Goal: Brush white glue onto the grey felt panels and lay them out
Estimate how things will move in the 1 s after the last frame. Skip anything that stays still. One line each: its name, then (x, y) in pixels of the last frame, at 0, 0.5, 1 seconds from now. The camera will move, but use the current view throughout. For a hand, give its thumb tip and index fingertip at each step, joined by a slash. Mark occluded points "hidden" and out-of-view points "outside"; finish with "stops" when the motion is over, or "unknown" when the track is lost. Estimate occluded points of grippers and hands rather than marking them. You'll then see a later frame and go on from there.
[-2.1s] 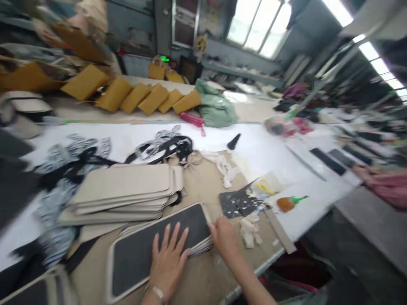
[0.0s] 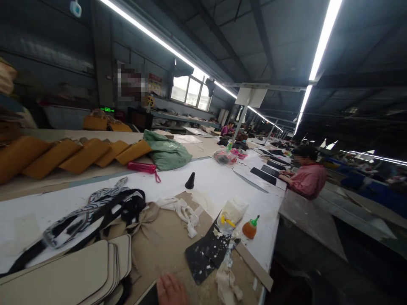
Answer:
beige panel faced with grey felt: (149, 297) (149, 297) outside

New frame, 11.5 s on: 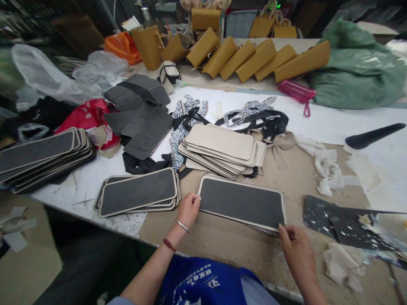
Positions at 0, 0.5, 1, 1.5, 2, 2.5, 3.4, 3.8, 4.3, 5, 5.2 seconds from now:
left hand: (199, 197)/(199, 203) (199, 197)/(199, 201) (198, 197)/(200, 201) (199, 195)/(201, 200) (198, 194)/(202, 198) (199, 195)/(201, 198) (199, 194)/(201, 198) (198, 194)/(199, 198) (200, 194)/(199, 198) (220, 204)/(221, 194) (245, 210)/(246, 193)

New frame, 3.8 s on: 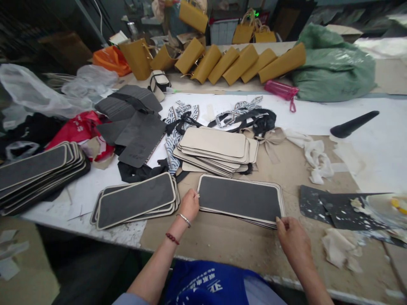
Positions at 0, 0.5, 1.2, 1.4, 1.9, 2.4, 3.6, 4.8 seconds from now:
dark grey felt panel: (239, 199) (237, 197) (241, 200) (241, 199) (238, 197) (236, 196) (239, 198) (195, 227)
left hand: (195, 195)/(196, 199) (197, 195)/(197, 199) (217, 202)/(217, 192) (242, 205)/(241, 188) (234, 198)/(236, 184) (230, 198)/(233, 183) (202, 190)/(201, 185) (182, 197)/(193, 183)
right hand: (277, 217)/(280, 225) (280, 218)/(281, 225) (277, 218)/(278, 226) (276, 218)/(278, 227) (280, 212)/(283, 222) (228, 201)/(233, 181) (281, 211)/(280, 205) (216, 194)/(215, 188)

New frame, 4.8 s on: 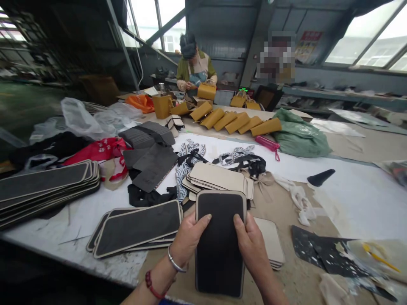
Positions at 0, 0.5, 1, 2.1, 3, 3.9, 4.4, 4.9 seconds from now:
dark grey felt panel: (220, 242) (199, 242) (193, 241) (195, 246) (207, 250) (239, 235) (242, 230) (241, 231)
left hand: (213, 216)/(216, 208) (194, 209)/(198, 204) (186, 208)/(193, 204) (194, 207)/(197, 194) (196, 211)/(197, 215) (207, 216)/(204, 220) stops
right hand: (235, 216)/(231, 213) (217, 214)/(218, 220) (210, 206)/(210, 214) (213, 209)/(210, 208) (206, 210)/(208, 216) (276, 241)/(268, 240) (277, 230)/(269, 231) unknown

